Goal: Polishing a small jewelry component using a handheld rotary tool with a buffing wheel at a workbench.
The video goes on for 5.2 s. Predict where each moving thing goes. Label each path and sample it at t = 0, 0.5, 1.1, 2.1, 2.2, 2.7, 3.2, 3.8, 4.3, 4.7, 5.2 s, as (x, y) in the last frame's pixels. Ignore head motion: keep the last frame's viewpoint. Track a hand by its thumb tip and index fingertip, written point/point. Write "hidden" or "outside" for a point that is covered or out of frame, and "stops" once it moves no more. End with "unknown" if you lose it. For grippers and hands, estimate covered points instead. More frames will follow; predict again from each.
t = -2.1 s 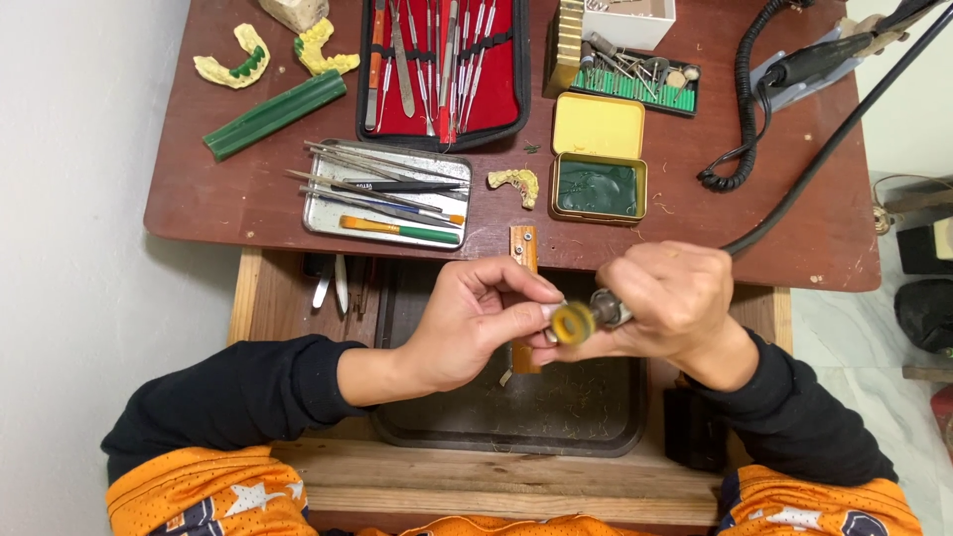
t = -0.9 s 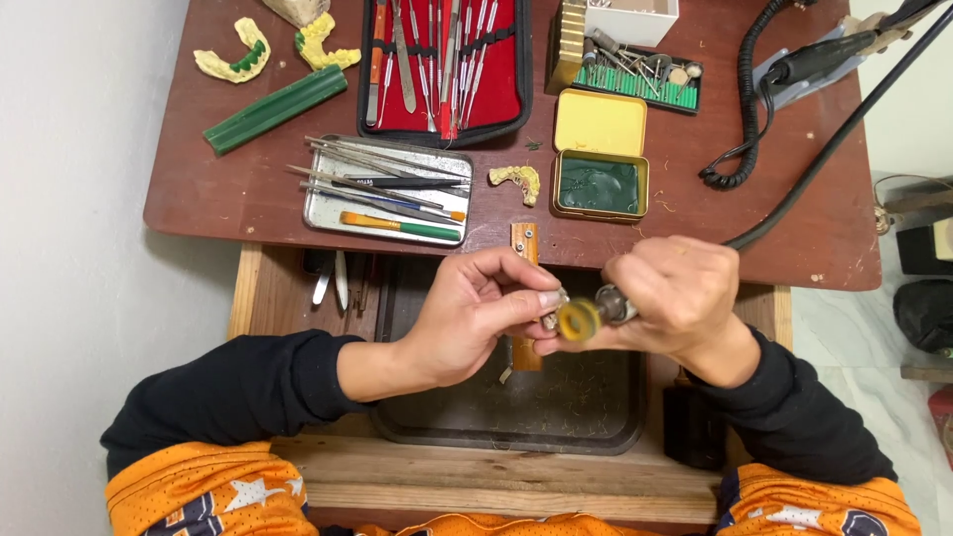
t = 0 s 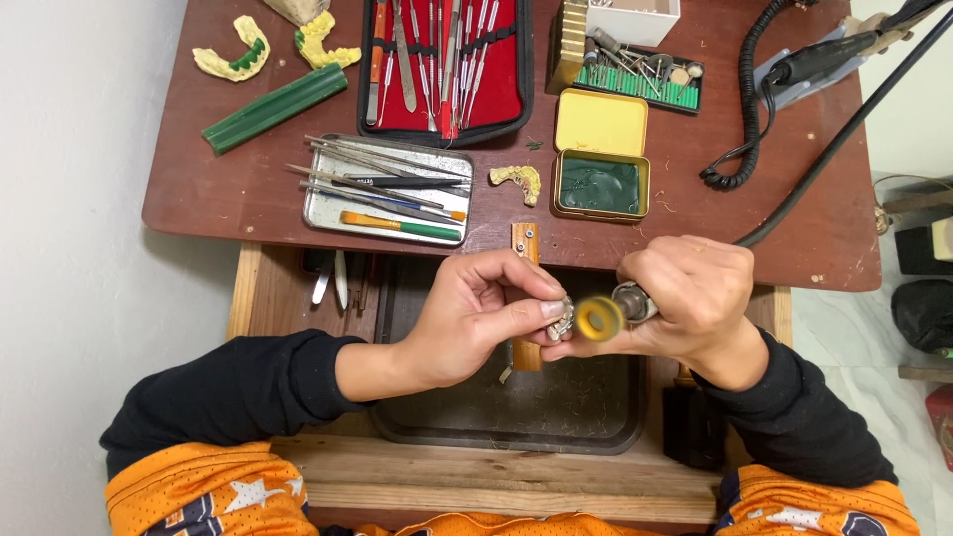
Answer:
rotary tool with yellow buffing wheel: (633, 302) (610, 315) (606, 318) (610, 308) (614, 307) (648, 309) (641, 300) (624, 305) stops
left hand: (554, 307)/(555, 294) (551, 306)/(549, 294) (550, 305)/(548, 295) (549, 306)/(548, 295) (547, 302)/(546, 291) (552, 297)/(566, 277) (565, 347)/(570, 283) (569, 352)/(576, 293) (565, 342)/(569, 284) stops
right hand: (554, 343)/(632, 290) (548, 359)/(612, 299) (548, 355)/(614, 297) (536, 340)/(615, 294) (543, 343)/(619, 293) (563, 349)/(641, 293) (565, 341)/(637, 289) (552, 357)/(626, 297) (553, 347)/(630, 287) (555, 342)/(632, 286) (551, 346)/(624, 290)

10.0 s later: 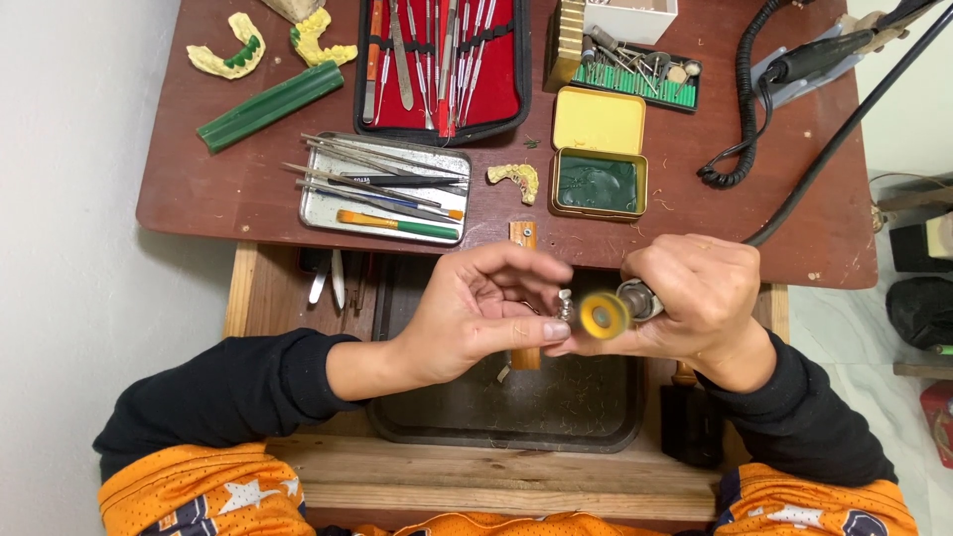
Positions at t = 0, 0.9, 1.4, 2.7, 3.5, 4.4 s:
rotary tool with yellow buffing wheel: (637, 301) (617, 304) (621, 297) (618, 297) (612, 302) (626, 294)
left hand: (558, 334)/(562, 269) (566, 351)/(567, 305) (563, 342)/(558, 293) (563, 338)/(532, 313) (562, 336)/(529, 314) (562, 331)/(522, 316)
right hand: (558, 334)/(639, 289) (544, 346)/(618, 297) (550, 343)/(624, 290) (547, 336)/(623, 290) (542, 352)/(617, 295) (554, 336)/(627, 281)

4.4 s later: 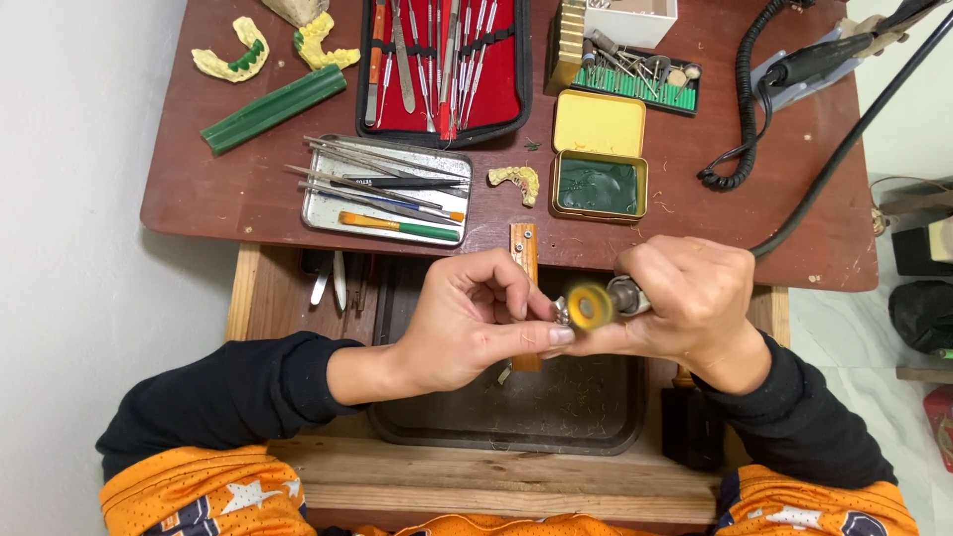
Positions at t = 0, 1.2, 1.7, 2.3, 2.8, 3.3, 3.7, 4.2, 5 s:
rotary tool with yellow buffing wheel: (627, 296) (615, 293) (619, 308) (611, 303) (640, 297) (624, 311) stops
small silver jewelry piece: (561, 311) (553, 305) (564, 340) (570, 347) (568, 311) (565, 337) stops
left hand: (563, 332)/(523, 317) (563, 328)/(535, 313) (567, 336)/(560, 334) (573, 350)/(562, 354) (568, 331)/(559, 303) (571, 337)/(563, 324) (564, 334)/(555, 325) (567, 338)/(555, 331) (569, 336)/(559, 336)
right hand: (555, 337)/(628, 283) (552, 329)/(628, 288) (554, 325)/(618, 297) (545, 333)/(613, 295) (571, 303)/(636, 281) (547, 355)/(622, 304) stops

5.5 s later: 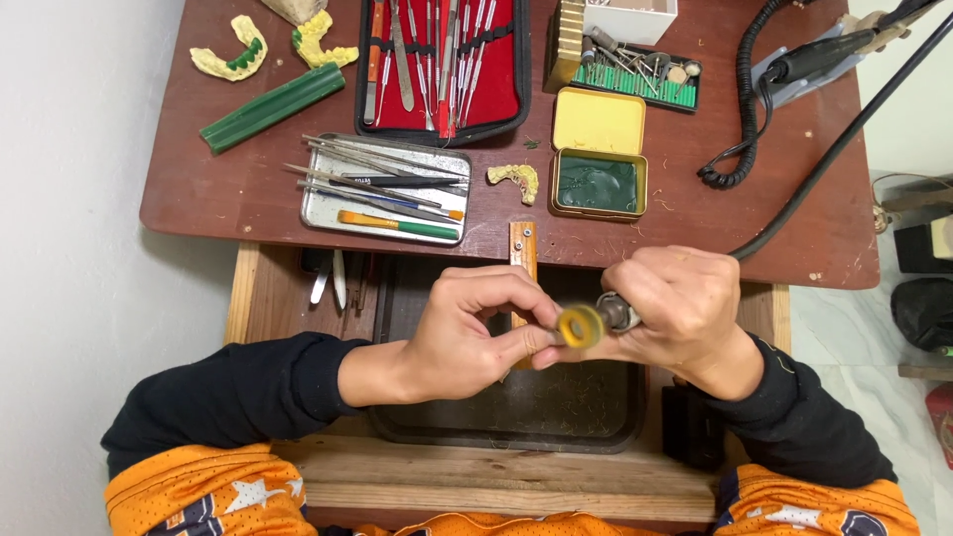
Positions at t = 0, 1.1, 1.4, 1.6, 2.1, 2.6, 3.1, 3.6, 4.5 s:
right hand: (547, 353)/(617, 304) (562, 336)/(620, 305) (545, 343)/(615, 307) (544, 347)/(613, 308) (548, 351)/(616, 305) (551, 354)/(612, 305) (544, 339)/(611, 308) stops

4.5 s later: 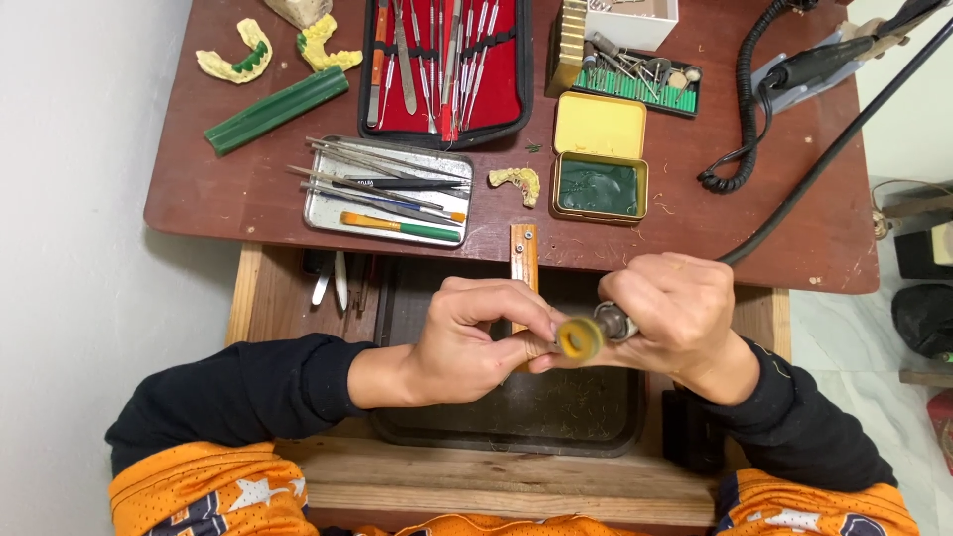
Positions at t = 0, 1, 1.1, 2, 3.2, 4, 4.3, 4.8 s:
right hand: (543, 343)/(610, 309) (571, 319)/(617, 309) (566, 322)/(612, 313) (561, 333)/(618, 309) (555, 332)/(618, 309) (550, 336)/(616, 307) (548, 339)/(609, 314) (560, 339)/(614, 310)

